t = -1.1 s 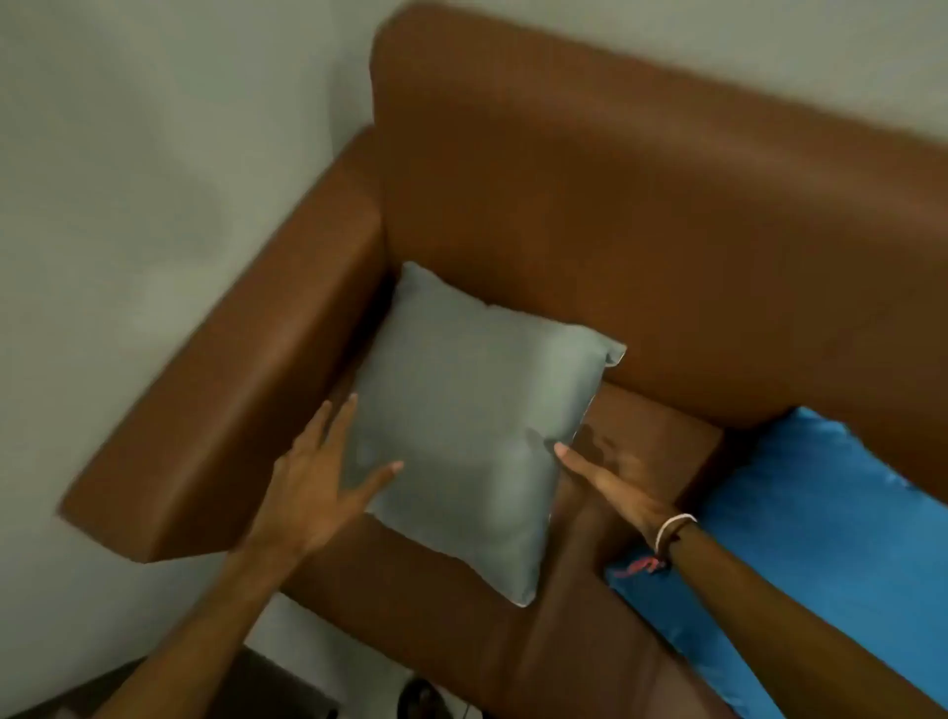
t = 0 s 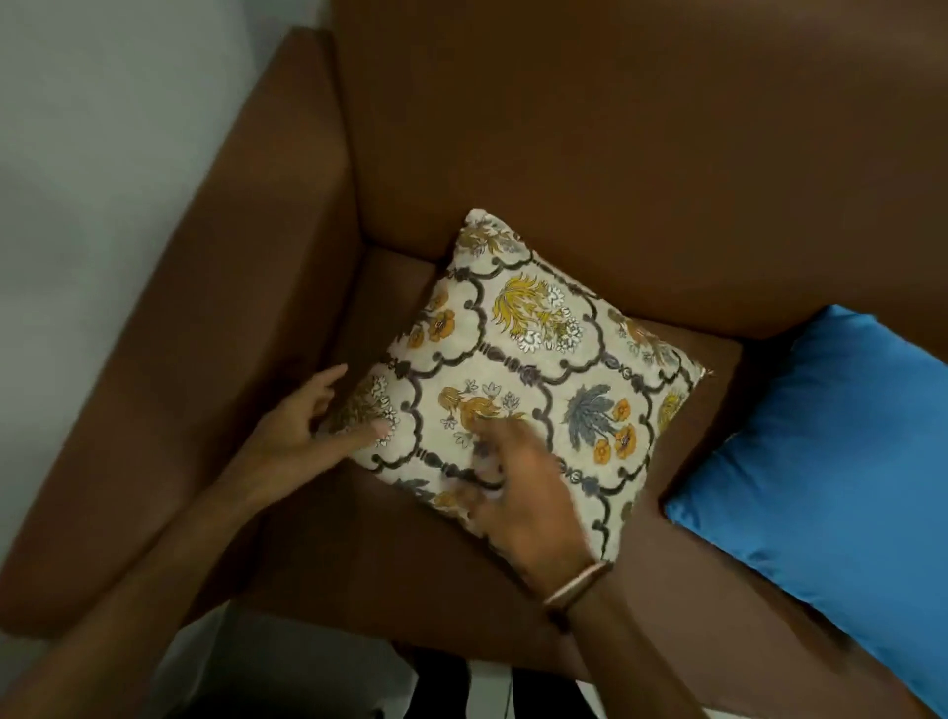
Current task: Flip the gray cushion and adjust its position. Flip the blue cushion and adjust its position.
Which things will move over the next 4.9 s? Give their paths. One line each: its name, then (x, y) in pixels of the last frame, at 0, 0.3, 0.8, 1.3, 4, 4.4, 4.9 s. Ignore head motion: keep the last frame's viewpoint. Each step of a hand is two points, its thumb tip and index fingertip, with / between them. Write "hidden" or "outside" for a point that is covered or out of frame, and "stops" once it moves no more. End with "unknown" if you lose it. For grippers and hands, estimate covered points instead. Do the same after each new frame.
cream floral cushion with gray back: (521, 383) (521, 418) (536, 330) (535, 197) (413, 208) stops
blue cushion with fan pattern: (844, 482) (844, 482) (844, 482) (844, 482) (784, 459) (794, 299) (752, 289)
left hand: (387, 429)/(358, 361) (424, 502)/(395, 347) (445, 346)/(411, 224) (402, 240)/(412, 73) unknown
right hand: (448, 480)/(469, 416) (623, 416)/(630, 311) (636, 414)/(679, 305) (650, 271)/(731, 192) outside outside outside

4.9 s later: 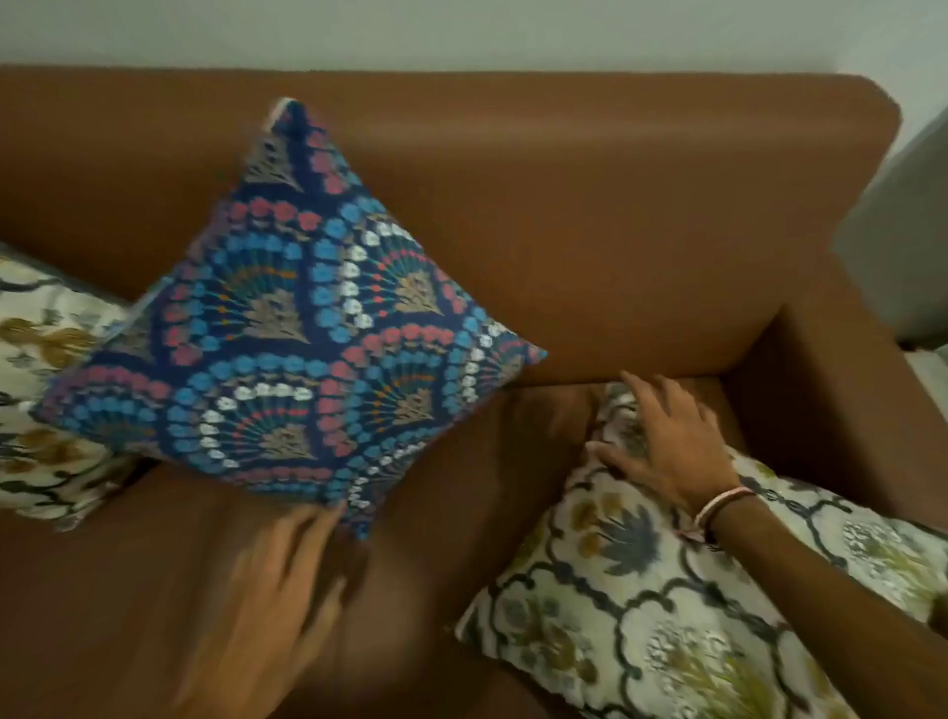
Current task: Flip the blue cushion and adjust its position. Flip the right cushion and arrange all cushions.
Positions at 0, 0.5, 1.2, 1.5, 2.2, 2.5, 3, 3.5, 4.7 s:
cream floral cushion with gray back: (52, 385) (52, 385) (52, 385) (52, 385) (52, 385) (52, 385) (52, 385) (52, 385) (83, 366)
blue cushion with fan pattern: (299, 334) (299, 334) (299, 334) (286, 345) (271, 337) (310, 330) (405, 357) (418, 338) (328, 325)
cream floral cushion with white edging: (696, 600) (735, 598) (716, 306) (749, 293) (728, 298) (738, 299) (650, 332) stops
left hand: (345, 581)/(335, 502) (649, 681)/(585, 533) (634, 376)/(616, 255) (508, 423)/(497, 302) (470, 408)/(504, 322) (518, 385)/(536, 286) (162, 425)/(157, 343) (181, 358)/(209, 286) outside
right hand: (589, 441)/(628, 377) (796, 613)/(779, 484) (773, 358)/(871, 261) (682, 421)/(745, 292) (592, 343)/(581, 274) (576, 380)/(576, 282) (520, 370)/(555, 298) (539, 371)/(558, 294) (212, 321)/(368, 221)

